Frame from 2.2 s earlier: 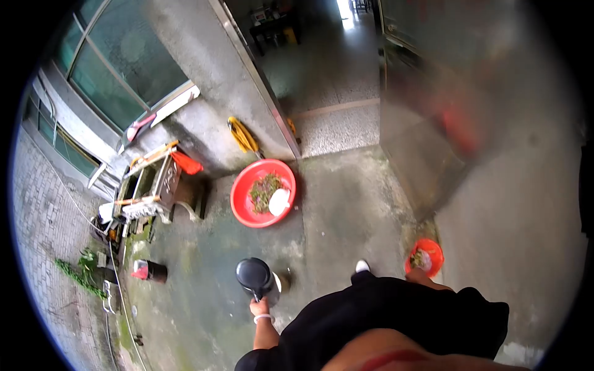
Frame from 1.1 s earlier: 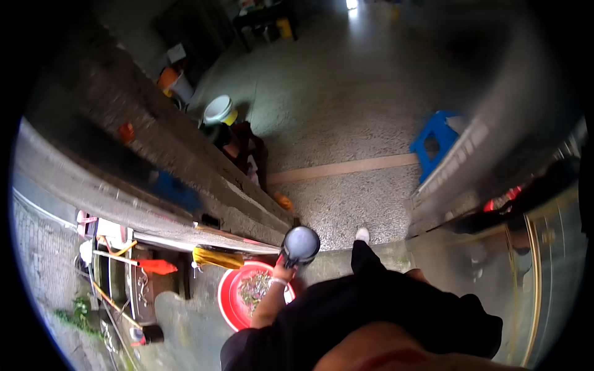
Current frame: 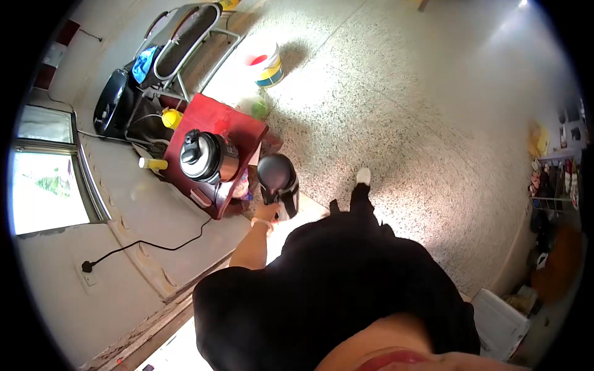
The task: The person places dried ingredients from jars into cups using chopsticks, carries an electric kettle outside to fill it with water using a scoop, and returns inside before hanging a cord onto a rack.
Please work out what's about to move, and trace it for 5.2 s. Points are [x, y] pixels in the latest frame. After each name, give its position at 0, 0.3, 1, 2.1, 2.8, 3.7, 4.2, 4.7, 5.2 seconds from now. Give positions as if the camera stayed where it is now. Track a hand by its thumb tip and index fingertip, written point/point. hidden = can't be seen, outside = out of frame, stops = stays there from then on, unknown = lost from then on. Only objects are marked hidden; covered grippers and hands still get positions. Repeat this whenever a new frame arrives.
black electric kettle: [278, 179] [279, 118] [245, 45] [269, 71] [260, 68] [259, 58] [240, 43] [239, 34] [238, 31]
red plastic water scoop: [258, 60] [258, 60] [258, 60] [258, 60] [261, 70] [246, 48] [241, 22] [239, 8] [240, 11]
left hand: [278, 205]/[275, 203] [291, 142]/[286, 141] [257, 55]/[252, 54] [274, 58]/[273, 63] [263, 56]/[263, 61] [268, 50]/[264, 52] [251, 43]/[248, 45] [247, 38]/[243, 41] [244, 36]/[241, 38]
right hand: [410, 245]/[409, 248] [423, 158]/[423, 161] [346, 57]/[347, 60] [261, 66]/[265, 67] [272, 67]/[274, 66] [264, 44]/[265, 44] [261, 15]/[261, 16] [259, 5]/[259, 4] [259, 7]/[260, 6]

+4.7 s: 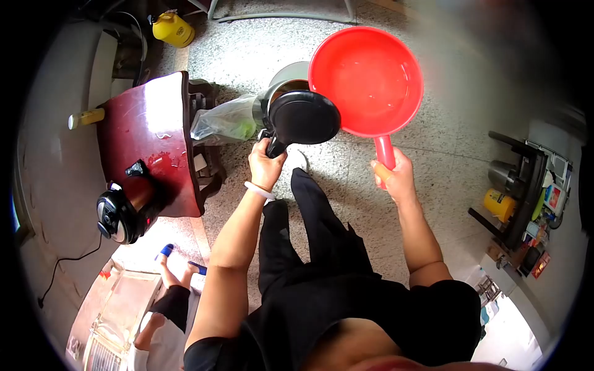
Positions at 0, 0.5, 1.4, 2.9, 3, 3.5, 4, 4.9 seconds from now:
black electric kettle: [295, 113] [302, 104] [294, 103] [273, 133] [271, 136] [269, 138] [264, 139] [280, 127]
red plastic water scoop: [367, 83] [364, 80] [351, 78] [313, 97] [314, 94] [302, 100] [320, 94] [333, 101]
left hand: [283, 151]/[275, 145] [288, 139]/[281, 131] [281, 138]/[276, 132] [267, 165]/[264, 160] [266, 167]/[263, 164] [264, 165]/[261, 160] [260, 172]/[256, 170] [271, 162]/[269, 156]
right hand: [373, 162]/[378, 158] [373, 151]/[378, 147] [369, 142]/[377, 132] [325, 116]/[326, 111] [320, 112]/[323, 109] [311, 114]/[311, 114] [331, 122]/[330, 118] [346, 177]/[355, 153]

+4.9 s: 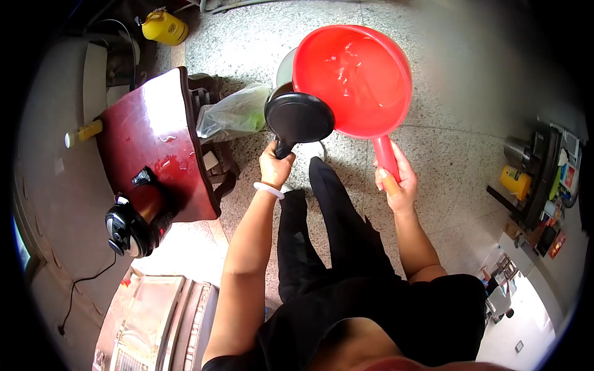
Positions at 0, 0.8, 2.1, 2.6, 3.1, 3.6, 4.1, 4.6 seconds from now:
black electric kettle: [297, 116] [281, 135] [295, 113] [322, 96] [301, 123] [306, 196] [217, 289] [265, 199]
red plastic water scoop: [354, 83] [320, 99] [308, 79] stops
left hand: [290, 156]/[287, 149] [290, 156]/[286, 149] [291, 153]/[290, 146] [299, 138]/[295, 133] [289, 182]/[286, 170] [308, 277]/[304, 271] [273, 335]/[265, 328] [249, 271]/[243, 258]
right hand: [382, 169]/[389, 141] [372, 163]/[379, 140] [358, 156]/[358, 154] [384, 181]/[382, 179] [391, 179]/[389, 178] [387, 158]/[384, 160] [379, 156]/[376, 157] [372, 178]/[370, 175]

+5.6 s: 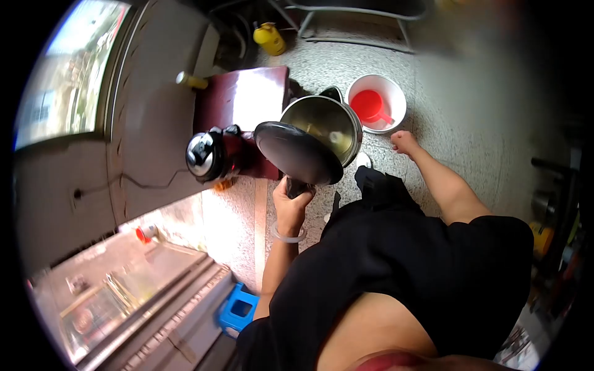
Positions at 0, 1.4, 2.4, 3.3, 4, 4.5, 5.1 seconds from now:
black electric kettle: [314, 141] [148, 316] [103, 252] [81, 219] [77, 225] [78, 236] [85, 252]
left hand: [312, 190]/[307, 179] [171, 315]/[170, 315] [110, 260]/[110, 259] [84, 226]/[85, 224] [80, 228]/[80, 227] [80, 236]/[80, 236] [85, 251]/[86, 251]
right hand: [391, 138]/[391, 141] [138, 323]/[124, 317] [96, 247]/[99, 245] [77, 214]/[79, 212] [74, 222]/[76, 220] [76, 236]/[77, 235] [82, 252]/[84, 251]

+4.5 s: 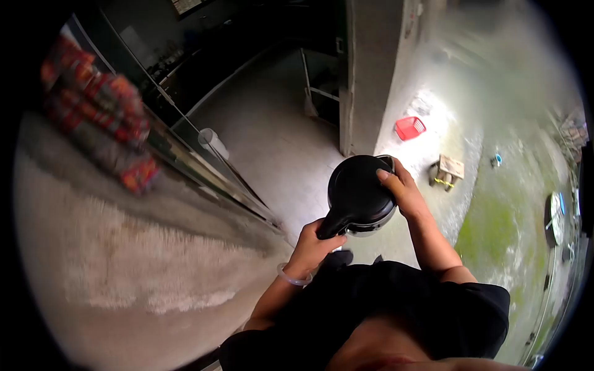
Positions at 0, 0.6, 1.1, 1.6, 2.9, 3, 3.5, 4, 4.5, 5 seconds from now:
black electric kettle: [361, 193] [283, 63] [254, 33] [257, 17] outside outside outside outside outside outside
left hand: [345, 238]/[343, 230] [282, 87]/[280, 89] [251, 48]/[250, 49] [251, 28]/[251, 28] outside outside outside outside outside outside
right hand: [381, 171]/[379, 161] [290, 51]/[298, 57] [255, 26]/[260, 32] [261, 13]/[266, 17] outside outside outside outside outside outside

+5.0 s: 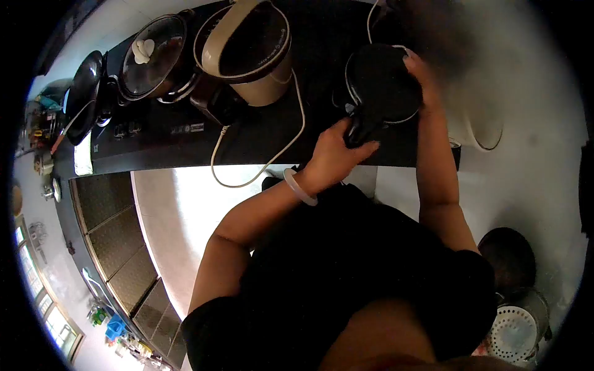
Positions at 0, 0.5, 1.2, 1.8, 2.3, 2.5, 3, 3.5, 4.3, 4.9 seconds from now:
black electric kettle: [381, 85] [400, 91] [396, 69] stops
beige and brown soy milk maker: [247, 56] [247, 56] [247, 56] [256, 52] [254, 55] [255, 52] [252, 50] [257, 48] [252, 51] [252, 51]
beige power cord: [283, 150] [283, 150] [283, 150] [299, 143] [301, 150] [309, 151] [309, 155] [322, 139] [299, 186] [310, 203]
left hand: [373, 148]/[359, 136] [389, 151]/[371, 129] [254, 141]/[252, 139] [215, 113]/[199, 88] [227, 108]/[222, 95] [232, 115]/[228, 98] [218, 112]/[225, 102] [201, 49]/[227, 40] [220, 114]/[229, 111] [299, 118]/[305, 122]
right hand: [407, 58]/[394, 46] [412, 63]/[406, 57] [425, 119]/[423, 113] [215, 122]/[213, 123] [224, 119]/[224, 128] [227, 123]/[228, 132] [221, 156]/[223, 159] [248, 191]/[251, 195] outside/[366, 369] outside/[411, 368]

